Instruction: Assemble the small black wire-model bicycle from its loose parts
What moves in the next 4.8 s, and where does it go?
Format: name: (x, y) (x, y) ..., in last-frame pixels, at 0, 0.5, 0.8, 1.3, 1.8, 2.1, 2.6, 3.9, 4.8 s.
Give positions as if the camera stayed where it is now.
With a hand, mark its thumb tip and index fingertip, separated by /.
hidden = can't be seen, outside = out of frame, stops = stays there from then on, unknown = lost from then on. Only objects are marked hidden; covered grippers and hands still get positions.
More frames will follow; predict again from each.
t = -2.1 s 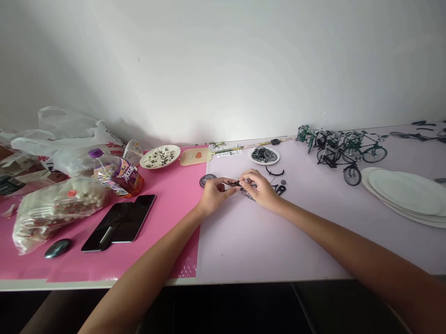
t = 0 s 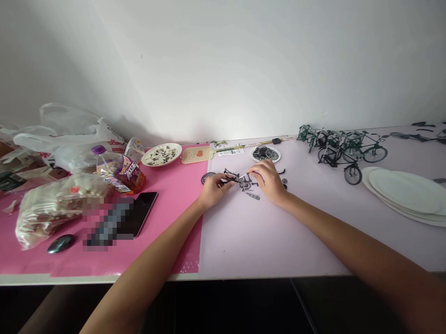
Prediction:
small thin screwdriver: (249, 173) (247, 176) (247, 177) (246, 177) (244, 180) (244, 182) (243, 183) (243, 182) (245, 180)
left hand: (236, 182)/(235, 179) (237, 183)/(235, 180) (236, 184)/(235, 181) (235, 184)/(234, 180) (236, 185)/(235, 181) (236, 185)/(236, 182) (230, 183)/(233, 180) (233, 182)/(235, 181) (227, 182)/(232, 180)
right hand: (252, 172)/(246, 174) (248, 174)/(243, 178) (248, 174)/(243, 178) (249, 174)/(243, 178) (244, 178)/(251, 184) (244, 181)/(251, 186) (242, 184)/(245, 187) (243, 181)/(255, 190) (244, 181)/(241, 184)

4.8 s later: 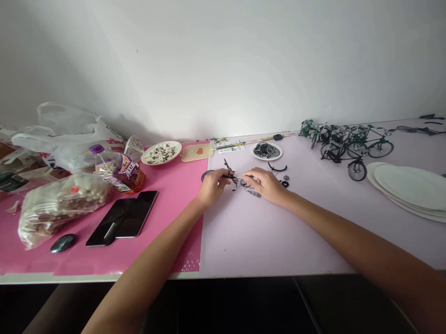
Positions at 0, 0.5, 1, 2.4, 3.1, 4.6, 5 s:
small thin screwdriver: (245, 177) (247, 180) (249, 178) (253, 174) (253, 178) (259, 172) (259, 173)
left hand: (227, 180)/(233, 177) (224, 181)/(234, 177) (232, 178)/(235, 176) (228, 171)/(213, 154) (239, 186)/(239, 188) (234, 177)/(230, 183) (234, 177)/(230, 182)
right hand: (245, 179)/(242, 182) (243, 179)/(248, 190) (246, 173)/(250, 189) (248, 176)/(244, 174) (251, 177)/(243, 177) (262, 167)/(259, 167) (267, 162)/(263, 161)

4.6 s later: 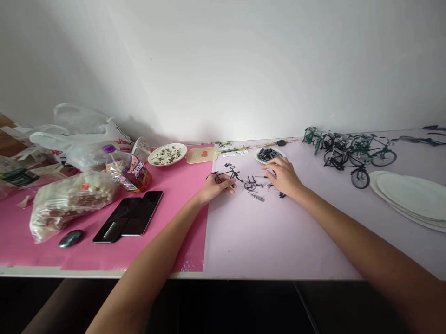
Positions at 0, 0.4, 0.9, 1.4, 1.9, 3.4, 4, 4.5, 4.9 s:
black model bicycle frame: (228, 173) (228, 174) (216, 165) (209, 172) (208, 171) (226, 173) stops
black spoked model wheel: (216, 178) (216, 178) (216, 178) (216, 178) (216, 178) (245, 176) stops
left hand: (238, 180)/(234, 185) (238, 180)/(234, 185) (226, 168)/(224, 174) (217, 176)/(212, 177) (216, 178)/(208, 182) (238, 178)/(235, 183) stops
right hand: (266, 171)/(262, 171) (270, 167)/(267, 166) (261, 175)/(259, 178) (257, 179)/(255, 183) (257, 179)/(254, 182) (251, 175)/(251, 176) (249, 178)/(251, 179) stops

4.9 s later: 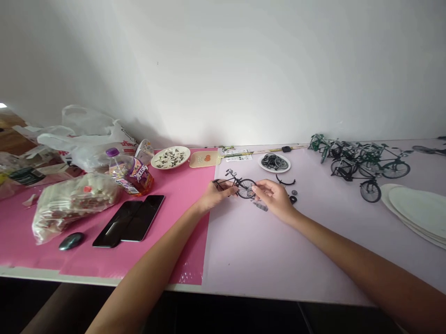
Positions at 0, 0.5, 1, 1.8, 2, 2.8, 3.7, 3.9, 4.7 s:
right hand: (253, 188)/(254, 189) (254, 187)/(255, 189) (255, 186)/(255, 187) (254, 186)/(255, 187) (254, 186)/(254, 187) (251, 195)/(250, 197) (248, 199)/(243, 200) (252, 195)/(248, 198) (259, 186)/(261, 188)

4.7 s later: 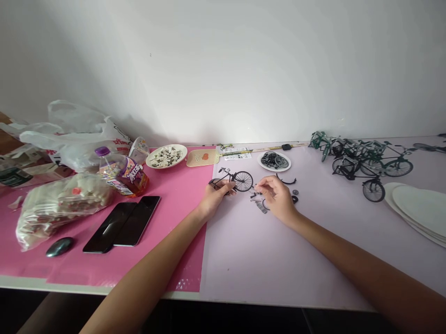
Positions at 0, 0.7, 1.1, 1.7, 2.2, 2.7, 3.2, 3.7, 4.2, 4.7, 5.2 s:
right hand: (259, 186)/(261, 188) (254, 190)/(254, 187) (250, 197)/(251, 194) (251, 196)/(251, 195) (248, 202)/(248, 197) (250, 198)/(249, 196) (251, 196)/(248, 198) (252, 195)/(251, 198) (249, 199)/(250, 199) stops

